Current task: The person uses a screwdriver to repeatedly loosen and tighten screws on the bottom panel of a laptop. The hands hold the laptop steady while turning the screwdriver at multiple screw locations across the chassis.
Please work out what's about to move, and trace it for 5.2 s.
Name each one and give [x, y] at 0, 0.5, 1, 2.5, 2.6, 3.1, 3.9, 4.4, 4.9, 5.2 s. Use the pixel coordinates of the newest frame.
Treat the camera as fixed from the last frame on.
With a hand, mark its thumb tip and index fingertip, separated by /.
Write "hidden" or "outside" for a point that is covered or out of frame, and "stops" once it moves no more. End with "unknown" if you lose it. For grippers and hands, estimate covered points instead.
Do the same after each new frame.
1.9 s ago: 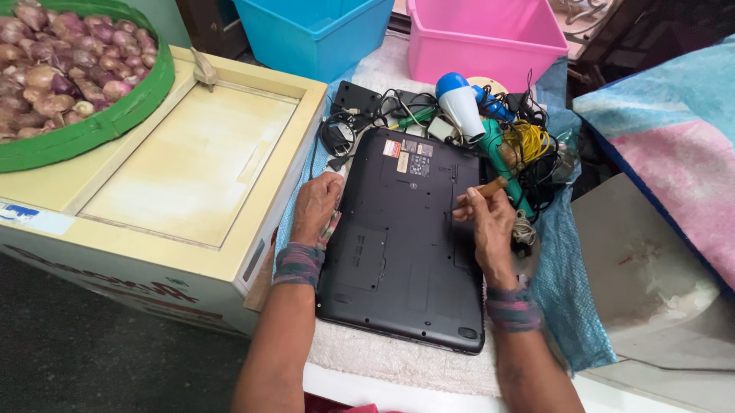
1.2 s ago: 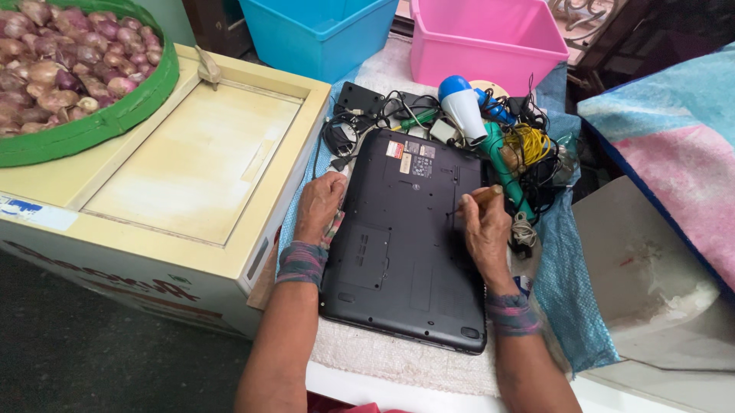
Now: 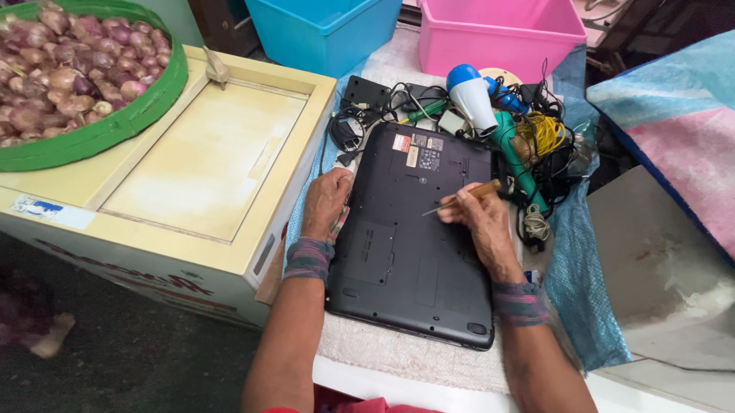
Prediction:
wooden-handled screwdriver: [465, 197] [490, 187] [477, 179] [474, 175] [470, 176] [474, 178] [467, 177] [467, 177] [508, 179] [511, 169]
right hand: [467, 190]/[462, 192] [490, 182]/[489, 179] [470, 176]/[475, 172] [468, 167]/[470, 170] [462, 171]/[466, 175] [469, 171]/[467, 173] [454, 176]/[459, 175] [455, 174]/[462, 174] [506, 169]/[504, 171] [497, 166]/[498, 168]

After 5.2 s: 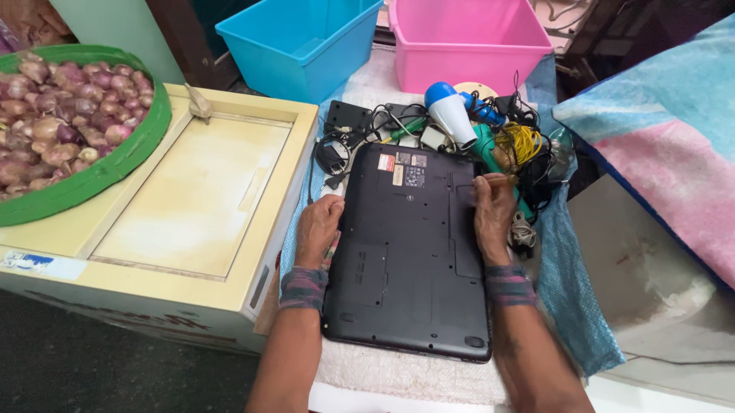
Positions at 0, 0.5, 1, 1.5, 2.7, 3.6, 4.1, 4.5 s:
wooden-handled screwdriver: [494, 181] [485, 183] [481, 183] [473, 181] [457, 195] [439, 202] [414, 219] [408, 225]
right hand: [480, 180]/[481, 181] [475, 179]/[475, 180] [465, 182]/[470, 180] [462, 180]/[464, 178] [445, 195]/[445, 186] [438, 201]/[426, 200] [410, 227]/[409, 234] [398, 235]/[400, 234]

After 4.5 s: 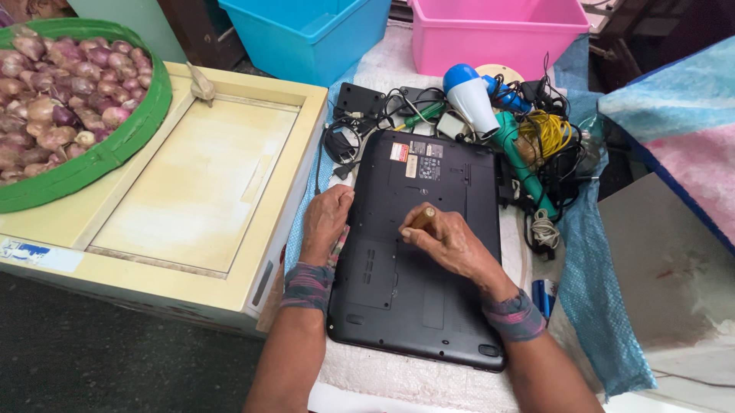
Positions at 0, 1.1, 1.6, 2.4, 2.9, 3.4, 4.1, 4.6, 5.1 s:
wooden-handled screwdriver: [419, 221] [421, 214] [394, 225] [403, 242] [415, 231] [410, 237] [410, 241] [402, 246] [409, 238]
right hand: [408, 232]/[410, 230] [415, 219]/[408, 216] [390, 232]/[383, 222] [397, 244]/[391, 249] [407, 234]/[402, 230] [395, 244]/[394, 237] [393, 250]/[391, 249] [390, 256]/[386, 257] [397, 246]/[392, 244]

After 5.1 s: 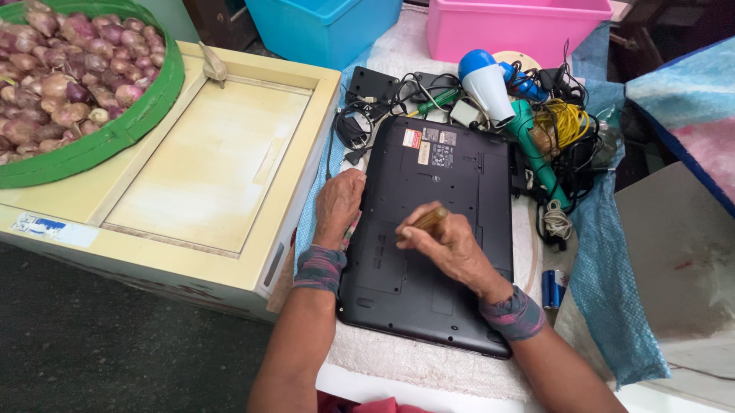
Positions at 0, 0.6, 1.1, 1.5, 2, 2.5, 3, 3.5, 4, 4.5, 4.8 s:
wooden-handled screwdriver: [421, 224] [421, 234] [412, 239] [416, 240] [412, 235] [433, 237] [439, 245] [431, 253] [427, 260] [416, 287] [415, 293]
right hand: [409, 231]/[405, 229] [405, 243]/[403, 241] [399, 250]/[398, 251] [397, 248]/[401, 239] [396, 247]/[406, 225] [425, 239]/[424, 239] [430, 249]/[428, 245] [422, 256]/[421, 252] [418, 266]/[417, 270] [410, 301]/[405, 299] [412, 307]/[410, 305]

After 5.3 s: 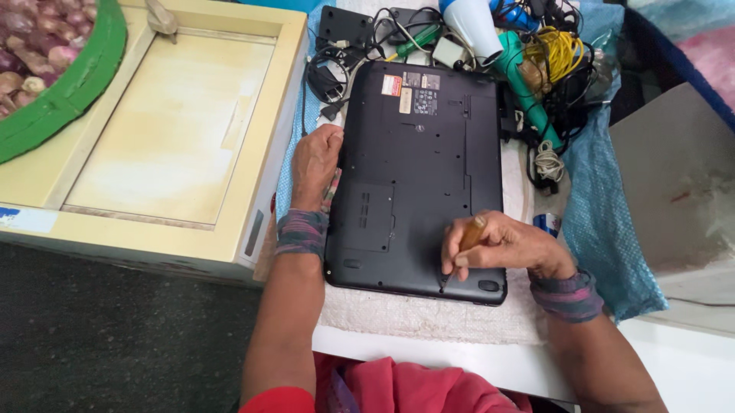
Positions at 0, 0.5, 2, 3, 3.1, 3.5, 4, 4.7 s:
wooden-handled screwdriver: [464, 247] [493, 200] [511, 172] [494, 193] [496, 195] [532, 186] [545, 215] [495, 182]
right hand: [461, 260]/[459, 265] [498, 197]/[485, 200] [505, 174]/[498, 179] [483, 205]/[501, 203] [476, 209]/[494, 203] [512, 197]/[520, 193] [528, 215]/[525, 215] [473, 187]/[471, 191]

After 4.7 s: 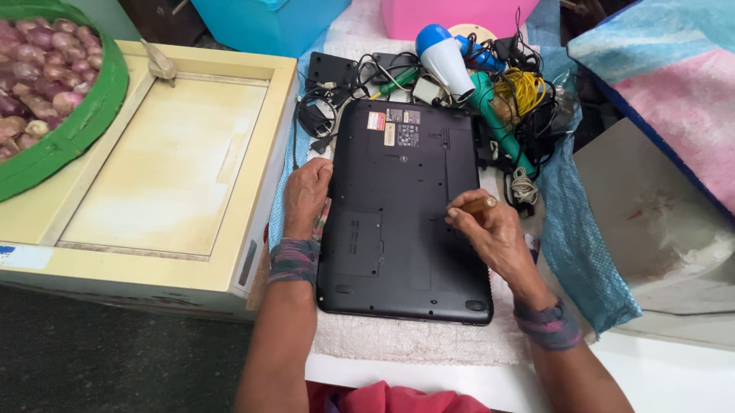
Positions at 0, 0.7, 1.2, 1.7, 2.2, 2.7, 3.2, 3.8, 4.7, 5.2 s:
wooden-handled screwdriver: [473, 208] [460, 194] [465, 189] [491, 168] [476, 168] [472, 173] [475, 168] [460, 173] [481, 172] [475, 171]
right hand: [454, 213]/[452, 217] [450, 194]/[445, 199] [458, 194]/[454, 194] [485, 162]/[478, 166] [462, 167]/[458, 173] [468, 170]/[459, 169] [465, 168]/[461, 161] [449, 171]/[443, 167] [469, 167]/[467, 168] [472, 165]/[465, 166]

